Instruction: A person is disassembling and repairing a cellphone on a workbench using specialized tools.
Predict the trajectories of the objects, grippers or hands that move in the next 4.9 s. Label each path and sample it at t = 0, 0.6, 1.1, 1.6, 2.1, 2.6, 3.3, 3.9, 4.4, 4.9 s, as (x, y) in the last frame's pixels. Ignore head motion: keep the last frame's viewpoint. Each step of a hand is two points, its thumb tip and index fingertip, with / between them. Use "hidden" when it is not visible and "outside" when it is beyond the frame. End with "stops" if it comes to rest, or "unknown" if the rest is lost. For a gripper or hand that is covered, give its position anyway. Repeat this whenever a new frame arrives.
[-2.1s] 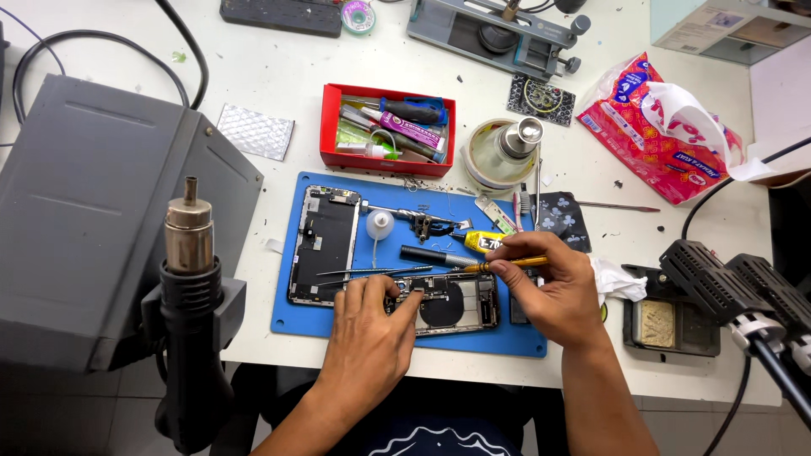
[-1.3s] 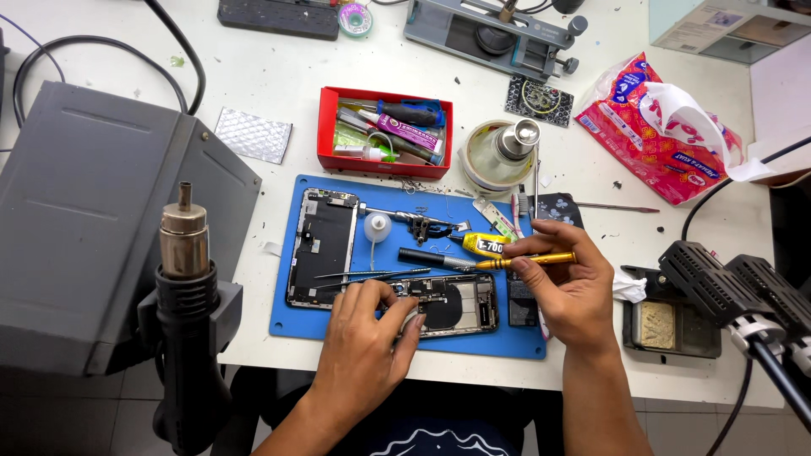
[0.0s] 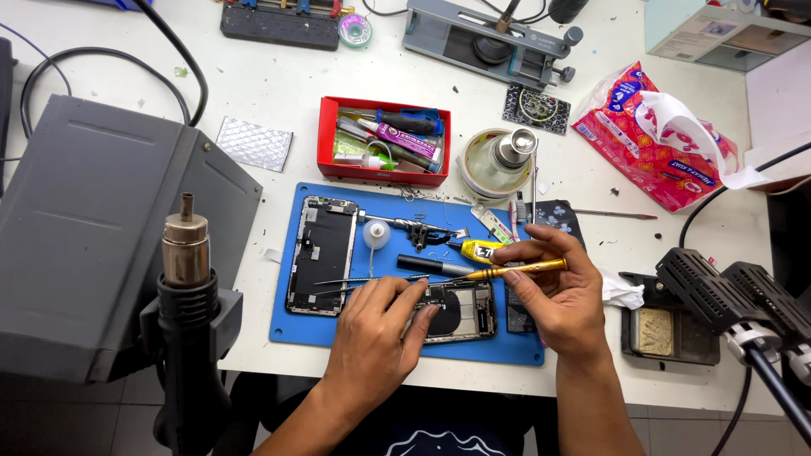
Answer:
gold precision screwdriver: (513, 270) (485, 277) (484, 279) (482, 282) (475, 285) (469, 288) stops
left hand: (432, 307)/(427, 284) (382, 305)/(384, 302) (391, 317)/(387, 321) (388, 320)/(389, 316) (391, 321)/(388, 321) (391, 323)/(392, 311) (408, 313)/(409, 301) (410, 308)/(415, 311) (420, 309)/(415, 326) (416, 304)/(417, 322)
right hand: (509, 275)/(527, 229) (482, 278)/(492, 240) (477, 279)/(488, 241) (475, 283)/(484, 244) (468, 286)/(475, 248) (461, 289)/(466, 252) (464, 284)/(472, 247) (461, 290)/(469, 247) stops

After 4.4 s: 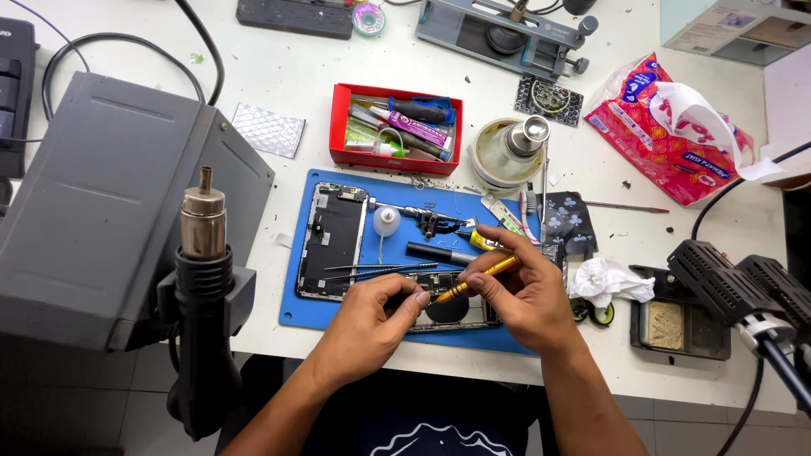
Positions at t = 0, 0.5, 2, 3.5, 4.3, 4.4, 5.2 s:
gold precision screwdriver: (476, 279) (477, 276) (480, 272) (476, 278) (448, 287) (448, 287) (411, 294)
left hand: (428, 295)/(423, 313) (424, 291)/(425, 309) (399, 270)/(407, 281) (377, 297)/(388, 286) (383, 310)/(391, 291) (383, 309)/(391, 292) (377, 315)/(391, 298)
right hand: (472, 276)/(478, 229) (474, 275)/(478, 230) (478, 270)/(490, 240) (470, 279)/(486, 236) (436, 291)/(437, 251) (435, 291)/(435, 251) (395, 297)/(410, 287)

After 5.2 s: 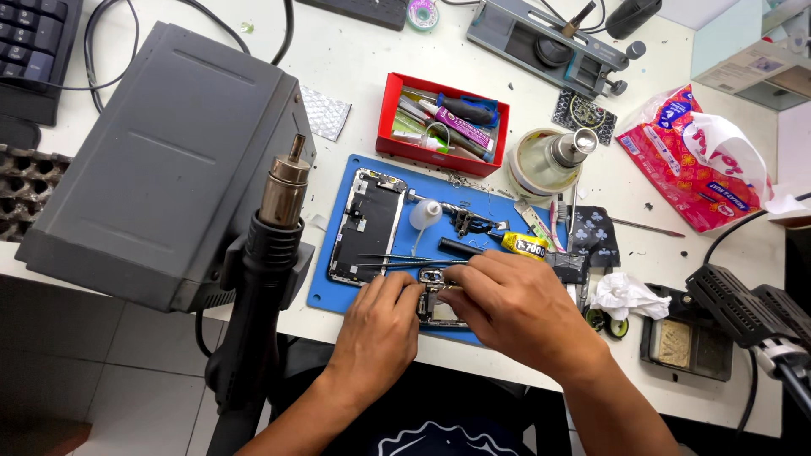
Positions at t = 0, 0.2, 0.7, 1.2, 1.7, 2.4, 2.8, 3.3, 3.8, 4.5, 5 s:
gold precision screwdriver: (456, 289) (454, 289) (454, 287) hidden hidden (554, 293) (539, 271) (543, 267) (552, 268) (542, 269) (545, 272)
opened phone body with exposed logic board: (438, 301) (438, 301) (438, 301) (438, 301) (438, 301) (473, 297) (476, 295) (476, 294) (476, 295) (473, 299) (472, 303)
left hand: (406, 308)/(422, 292) (407, 307)/(420, 299) (407, 311)/(421, 298) (407, 312)/(420, 301) (408, 311)/(421, 298) (456, 304)/(446, 297) (457, 295)/(460, 274) (458, 296)/(460, 274) (458, 298)/(455, 281) (430, 297)/(449, 283) (418, 305)/(456, 289)
right hand: (440, 291)/(454, 282) (440, 290)/(452, 278) (437, 293)/(441, 274) (438, 295)/(446, 291) (440, 295)/(466, 310) (546, 284)/(568, 235) (526, 271)/(551, 220) (536, 265)/(558, 220) (545, 265)/(570, 221) (529, 266)/(544, 225) (539, 269)/(554, 224)

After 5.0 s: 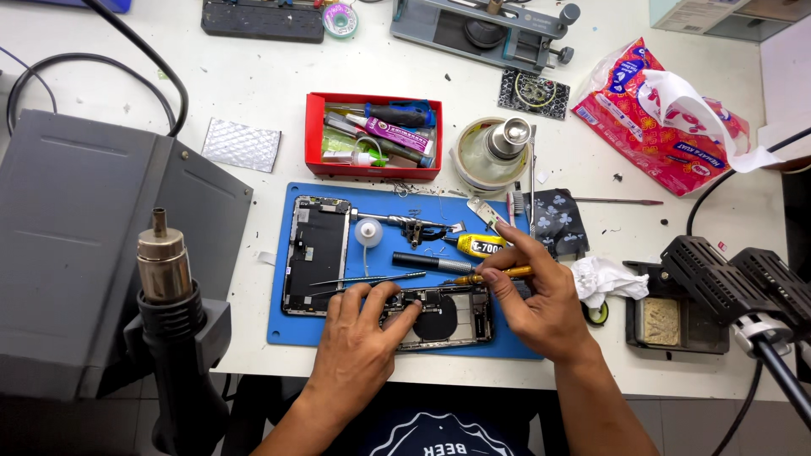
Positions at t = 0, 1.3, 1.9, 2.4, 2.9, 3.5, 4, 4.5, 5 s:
gold precision screwdriver: (494, 275) (491, 280) (525, 270) (514, 264) (536, 256) (507, 296) (480, 331) stops
left hand: (378, 324)/(414, 302) (394, 344)/(432, 310) (418, 340)/(421, 308) (426, 322)/(418, 301) (443, 307)/(427, 268) stops
right hand: (489, 272)/(497, 223) (484, 274)/(494, 225) (523, 259)/(545, 217) (504, 259)/(519, 219) (521, 253)/(546, 208) (482, 257)/(484, 235) (483, 265)/(493, 258) (460, 247)/(470, 254) (460, 260)/(478, 269)

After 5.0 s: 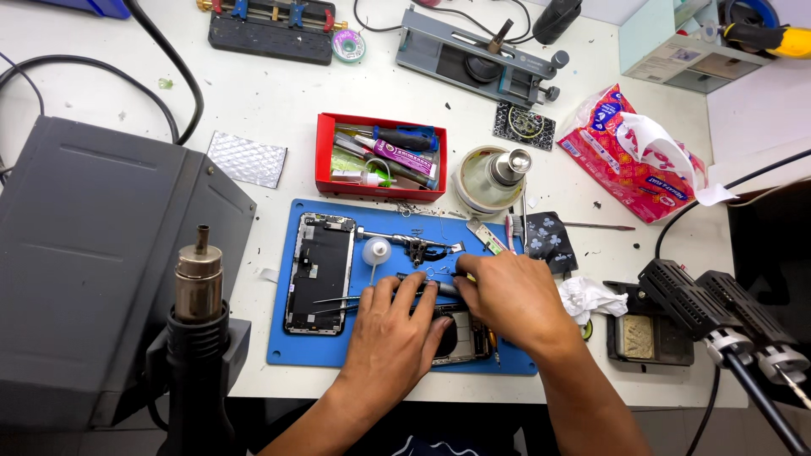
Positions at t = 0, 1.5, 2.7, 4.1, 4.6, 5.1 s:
gold precision screwdriver: (495, 350) (495, 350) (495, 350) (524, 302) (526, 310) (490, 346)
yellow T-7000 glue tube: (470, 275) hidden hidden (460, 256) stops
left hand: (447, 321)/(433, 285) (449, 297)/(453, 298) (429, 303)/(435, 310) (441, 353)/(444, 361) (443, 342)/(448, 344) (440, 336)/(450, 333)
right hand: (460, 279)/(476, 287) (465, 297)/(454, 297) (463, 257)/(466, 256) (499, 278)/(513, 218) (492, 310)/(473, 276) (453, 335)/(439, 323)

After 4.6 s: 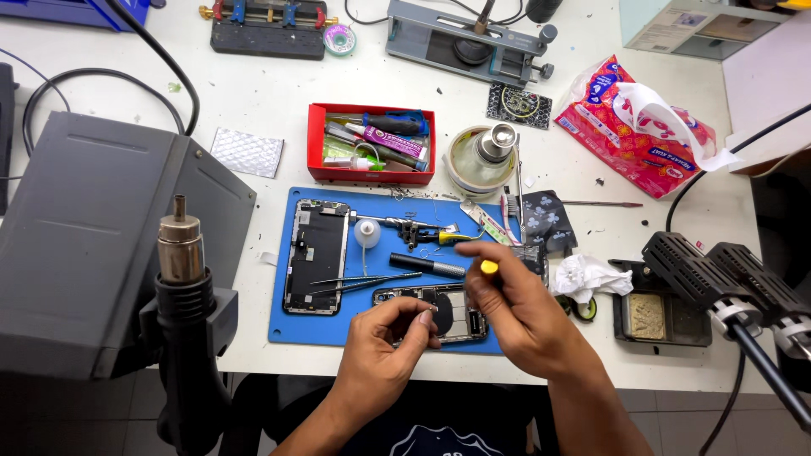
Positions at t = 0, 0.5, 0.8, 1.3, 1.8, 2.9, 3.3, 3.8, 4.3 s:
gold precision screwdriver: (487, 271) (447, 309) (449, 310) (462, 312) (465, 319) (417, 297) (417, 289) (415, 295) (416, 297)
left hand: (430, 317)/(436, 321) (426, 311)/(438, 310) (426, 309)/(443, 309) (431, 311)/(449, 311) (438, 311)/(451, 322) (410, 312)/(403, 297) (413, 314)/(405, 297) stops
right hand: (473, 283)/(456, 251) (437, 309)/(422, 298) (439, 310)/(429, 299) (445, 310)/(441, 305) (449, 316)/(444, 310) (447, 292)/(437, 286) (444, 289)/(441, 289) (442, 294)/(441, 291) (441, 294)/(443, 295)

